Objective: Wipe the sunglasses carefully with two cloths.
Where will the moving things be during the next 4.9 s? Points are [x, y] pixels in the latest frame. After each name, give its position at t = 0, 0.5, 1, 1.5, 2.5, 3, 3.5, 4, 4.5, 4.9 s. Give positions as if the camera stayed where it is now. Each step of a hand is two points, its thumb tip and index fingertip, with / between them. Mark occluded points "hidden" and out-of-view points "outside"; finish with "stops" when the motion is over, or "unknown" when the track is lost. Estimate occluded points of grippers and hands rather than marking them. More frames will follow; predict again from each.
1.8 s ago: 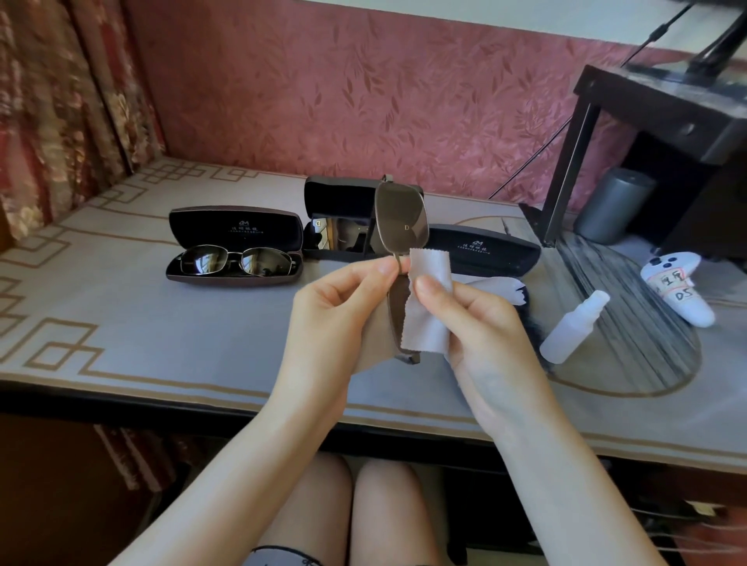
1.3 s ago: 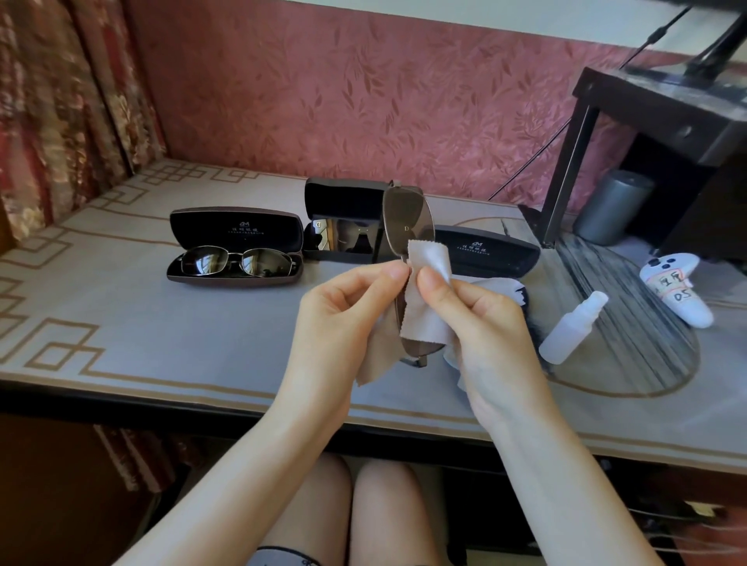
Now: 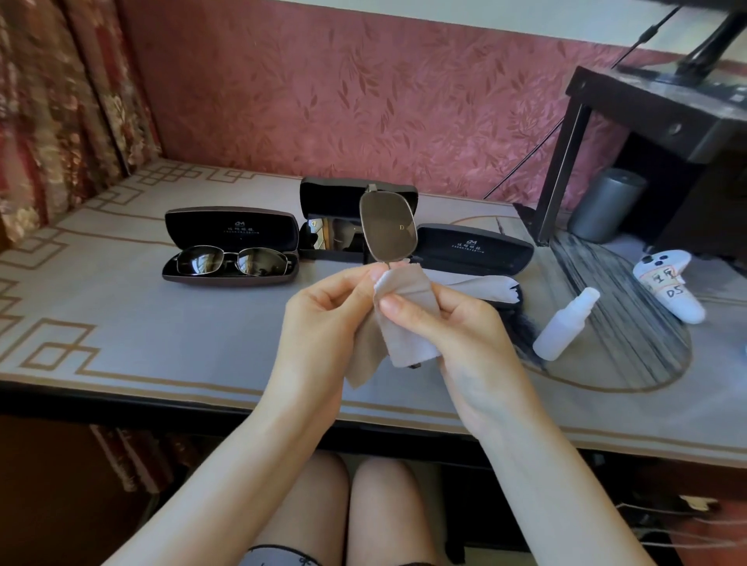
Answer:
square brown-tinted sunglasses: [393, 271] [407, 271] [402, 275] [409, 275] [408, 275] [423, 282] [405, 279] [417, 308] [419, 305] [426, 304]
pale lavender cleaning cloth: [404, 316] [413, 316] [414, 320] [422, 311] [424, 342] [424, 330] [456, 321] [436, 288] [439, 293] [443, 289]
left hand: [384, 270]/[406, 275] [396, 277]/[415, 278] [398, 282]/[418, 282] [401, 278]/[418, 280] [396, 276]/[415, 272] [411, 283]/[429, 286] [389, 278]/[411, 278] [405, 303]/[420, 312] [381, 277]/[369, 260] [408, 298]/[426, 316]
right hand: [389, 302]/[375, 295] [399, 296]/[385, 295] [402, 308]/[382, 321] [423, 280]/[403, 316] [408, 325]/[396, 339] [416, 312]/[399, 309] [466, 290]/[450, 344] [424, 281]/[406, 277] [426, 281]/[413, 279] [441, 268]/[427, 279]

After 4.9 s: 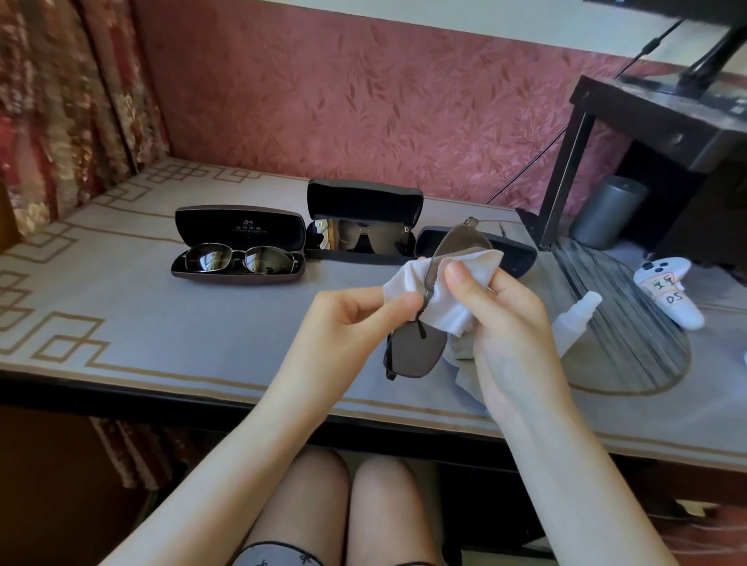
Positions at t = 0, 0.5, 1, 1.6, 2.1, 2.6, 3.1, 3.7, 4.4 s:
square brown-tinted sunglasses: [433, 303] [417, 302] [442, 310] [437, 298] [436, 304] [425, 317] [417, 316] [423, 323] [420, 323]
pale lavender cleaning cloth: [449, 289] [438, 298] [446, 295] [454, 282] [450, 286] [452, 274] [445, 303] [447, 268] [454, 274]
left hand: [416, 297]/[432, 316] [417, 296]/[423, 305] [421, 299]/[426, 306] [391, 284]/[390, 277] [431, 303]/[441, 316] [427, 306]/[438, 326] [413, 307]/[424, 325] [424, 307]/[435, 328] [423, 304]/[430, 324]
right hand: [449, 268]/[434, 279] [423, 292]/[407, 275] [438, 280]/[424, 274] [456, 271]/[432, 276] [437, 265]/[423, 279] [450, 249]/[443, 267] [425, 297]/[417, 289] [436, 244]/[424, 269] [452, 245]/[438, 278]

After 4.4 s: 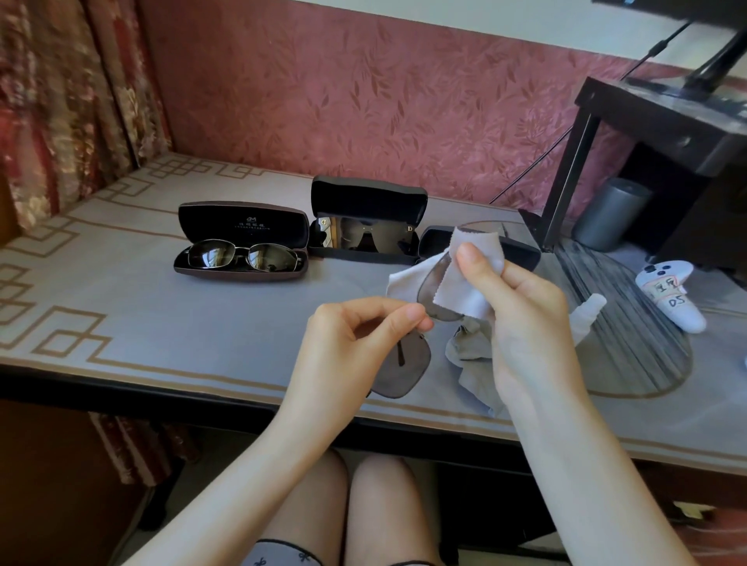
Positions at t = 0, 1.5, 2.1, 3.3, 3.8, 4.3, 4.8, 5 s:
pale lavender cleaning cloth: [461, 274] [450, 301] [454, 305] stops
left hand: [430, 304]/[437, 325] [415, 302]/[432, 315] [427, 311]/[437, 331] [425, 325]/[435, 332] stops
right hand: [460, 245]/[444, 278] [423, 301]/[421, 290] [425, 307]/[419, 290] [428, 306]/[423, 290] [434, 281]/[431, 290] [429, 297]/[426, 298] [433, 291]/[428, 293] [432, 291]/[426, 291]

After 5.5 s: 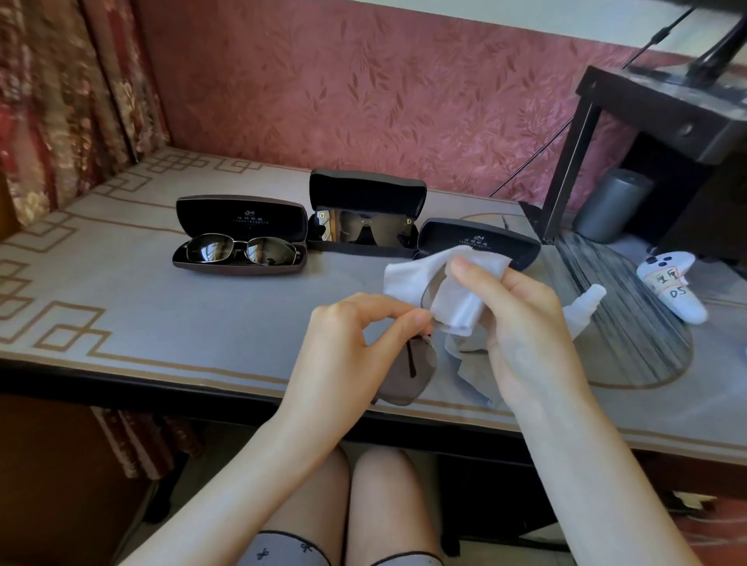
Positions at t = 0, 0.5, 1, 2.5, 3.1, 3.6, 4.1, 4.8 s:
square brown-tinted sunglasses: [430, 327] [427, 323] [413, 318] [397, 310] [407, 294] [391, 288] [383, 284] [390, 295]
pale lavender cleaning cloth: [453, 287] [458, 282] [467, 305] [457, 297] [472, 289] [470, 307] [402, 247] [411, 303]
left hand: [427, 313]/[437, 330] [424, 312]/[434, 327] [410, 301]/[420, 319] [395, 290]/[403, 317] [410, 353]/[383, 263] [366, 329]/[359, 264] [350, 320]/[356, 256] [352, 327]/[363, 264]
right hand: [451, 264]/[442, 279] [470, 249]/[454, 289] [461, 275]/[447, 290] [438, 278]/[429, 286] [460, 266]/[446, 281] [468, 272]/[468, 297] [401, 250]/[388, 266] [394, 296]/[404, 299]

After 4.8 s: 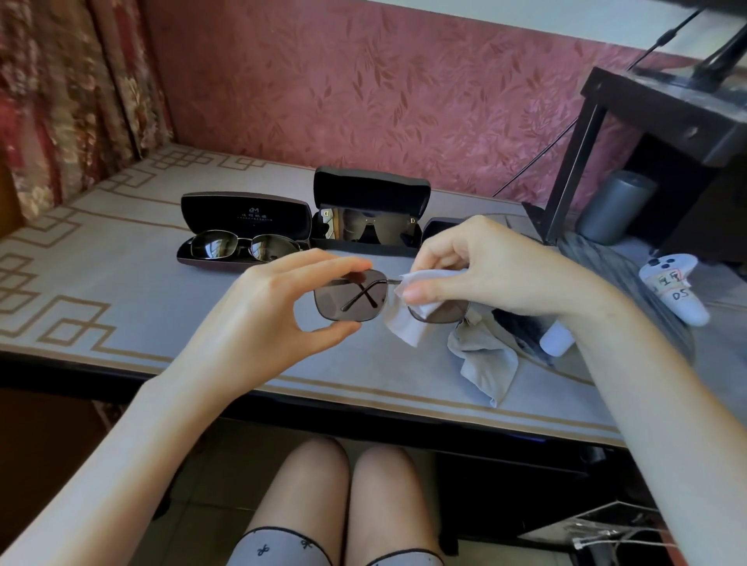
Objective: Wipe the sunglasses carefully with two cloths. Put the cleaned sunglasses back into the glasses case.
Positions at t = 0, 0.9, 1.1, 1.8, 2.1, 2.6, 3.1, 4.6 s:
square brown-tinted sunglasses: [394, 293] [401, 292] [395, 291] [375, 284] [331, 263] [353, 265] [365, 269] [506, 260]
pale lavender cleaning cloth: [418, 301] [414, 297] [426, 297] [434, 249] [435, 321] [424, 336] stops
left hand: [357, 324]/[369, 261] [368, 323]/[374, 258] [356, 323]/[368, 259] [341, 321]/[348, 255] [302, 304]/[308, 240] [314, 303]/[325, 238] [333, 304]/[341, 236] [429, 263]/[432, 238]
right hand: [399, 294]/[409, 297] [396, 284]/[408, 292] [426, 282]/[424, 283] [438, 239]/[436, 254] [425, 292]/[423, 307] [439, 244]/[418, 239] [451, 251]/[430, 250] [570, 253]/[550, 259]

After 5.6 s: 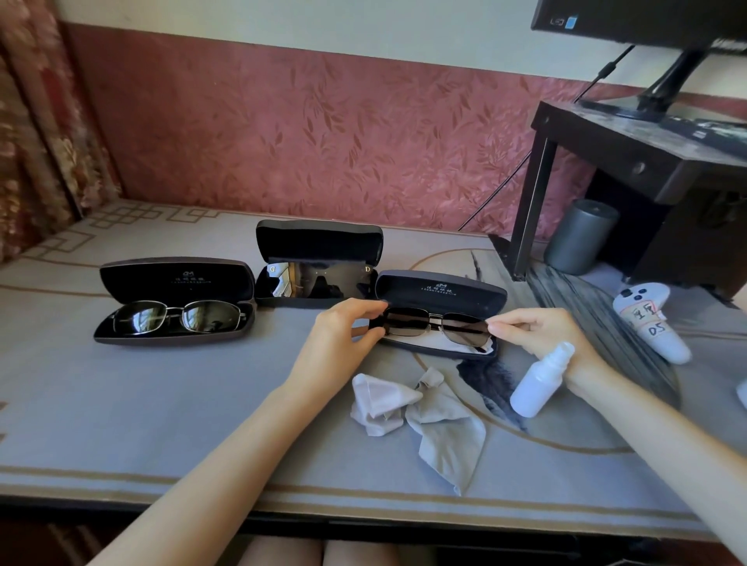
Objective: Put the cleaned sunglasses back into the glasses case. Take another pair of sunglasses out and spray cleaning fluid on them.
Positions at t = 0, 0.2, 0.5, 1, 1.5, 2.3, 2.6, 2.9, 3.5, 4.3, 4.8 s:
oval dark-lens sunglasses: [174, 317] [174, 317] [174, 317] [174, 317] [174, 317] [165, 312] [180, 293] [197, 290] [248, 297] [261, 314] [288, 321]
left hand: [379, 325]/[385, 298] [380, 324]/[386, 297] [375, 317]/[381, 293] [280, 308]/[293, 283] [100, 318]/[114, 295] [91, 322]/[108, 298] [89, 320]/[105, 297] [92, 300]/[121, 286] [146, 301]/[195, 294] [215, 380]/[216, 293] [254, 365]/[242, 297]
right hand: [492, 330]/[486, 321] [503, 323]/[497, 313] [519, 293]/[511, 289] [351, 313]/[342, 309] [255, 306]/[242, 298] [240, 305]/[233, 301] [260, 289]/[249, 279] [282, 287]/[267, 278] [333, 309]/[325, 301] [357, 303]/[354, 292] [377, 312]/[365, 294]

